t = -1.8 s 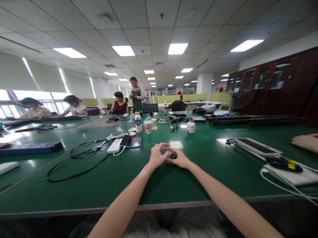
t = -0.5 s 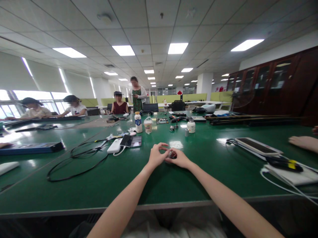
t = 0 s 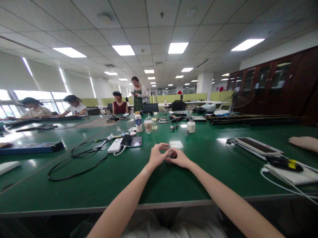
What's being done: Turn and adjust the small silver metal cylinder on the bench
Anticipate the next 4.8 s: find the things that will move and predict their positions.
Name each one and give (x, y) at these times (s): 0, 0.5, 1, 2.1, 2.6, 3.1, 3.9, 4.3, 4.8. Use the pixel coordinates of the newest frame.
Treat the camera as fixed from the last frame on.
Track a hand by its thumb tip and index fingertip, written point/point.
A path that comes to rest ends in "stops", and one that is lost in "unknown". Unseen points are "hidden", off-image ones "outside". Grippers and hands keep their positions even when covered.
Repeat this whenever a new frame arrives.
left hand: (170, 150)/(169, 147) (164, 146)/(162, 143) (162, 153)/(160, 150) (168, 151)/(168, 146) (169, 150)/(166, 144) (162, 155)/(159, 149) (166, 150)/(167, 144) (167, 148)/(164, 142) (162, 155)/(160, 149)

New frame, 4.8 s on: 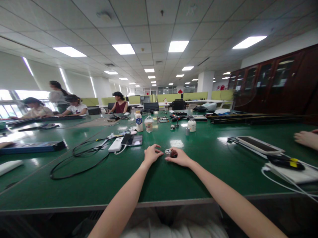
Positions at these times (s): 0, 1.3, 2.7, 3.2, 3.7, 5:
left hand: (163, 154)/(161, 148) (170, 150)/(167, 143) (169, 150)/(168, 143) (168, 149)/(167, 142) (163, 149)/(160, 144) (169, 148)/(170, 143)

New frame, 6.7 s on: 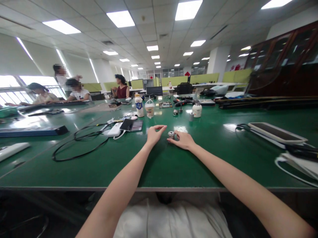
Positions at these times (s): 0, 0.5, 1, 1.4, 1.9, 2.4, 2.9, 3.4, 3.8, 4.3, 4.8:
left hand: (166, 128)/(166, 128) (164, 135)/(163, 135) (171, 132)/(171, 131) (169, 130)/(173, 130) (172, 132)/(170, 128) (164, 138)/(163, 135) (172, 132)/(171, 128) (172, 133)/(172, 128) (165, 133)/(164, 129) (168, 130)/(165, 126) (169, 133)/(172, 127)

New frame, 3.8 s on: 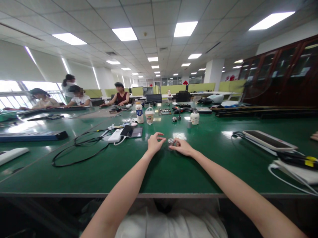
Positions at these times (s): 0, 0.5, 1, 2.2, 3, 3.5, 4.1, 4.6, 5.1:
left hand: (165, 139)/(164, 135) (168, 137)/(166, 133) (169, 139)/(172, 133) (172, 139)/(171, 135) (168, 135)/(165, 129) (166, 140)/(163, 136) (171, 138)/(169, 134) stops

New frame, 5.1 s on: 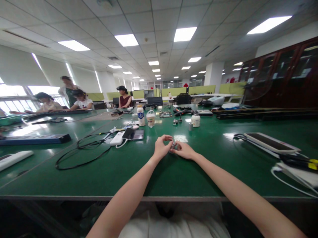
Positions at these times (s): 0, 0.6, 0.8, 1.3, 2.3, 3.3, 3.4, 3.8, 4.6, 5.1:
left hand: (172, 142)/(172, 139) (172, 142)/(172, 139) (172, 142)/(171, 138) (172, 141)/(170, 136) (171, 139)/(168, 135) (175, 151)/(172, 140) (175, 151)/(172, 141) (176, 151)/(174, 143) (175, 150)/(175, 142) (178, 151)/(178, 143)
right hand: (170, 150)/(174, 148) (170, 150)/(174, 149) (170, 150)/(174, 148) (170, 150)/(174, 149) (170, 150)/(174, 149) (173, 145)/(169, 142) (172, 143)/(170, 142) (171, 142)/(172, 143) (179, 144)/(180, 144) (175, 141)/(173, 141)

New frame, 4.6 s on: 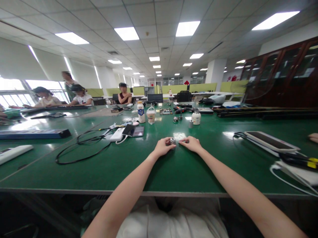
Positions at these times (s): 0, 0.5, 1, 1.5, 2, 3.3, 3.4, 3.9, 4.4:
left hand: (175, 147)/(175, 139) (178, 148)/(178, 140) (178, 149)/(178, 141) (178, 149)/(177, 143) stops
right hand: (179, 142)/(180, 141) (175, 138)/(173, 138) (175, 138)/(174, 138) (179, 134)/(178, 135) (181, 143)/(179, 140) (175, 140)/(174, 134) (175, 137)/(175, 133) (181, 145)/(179, 141) (175, 138)/(174, 136)

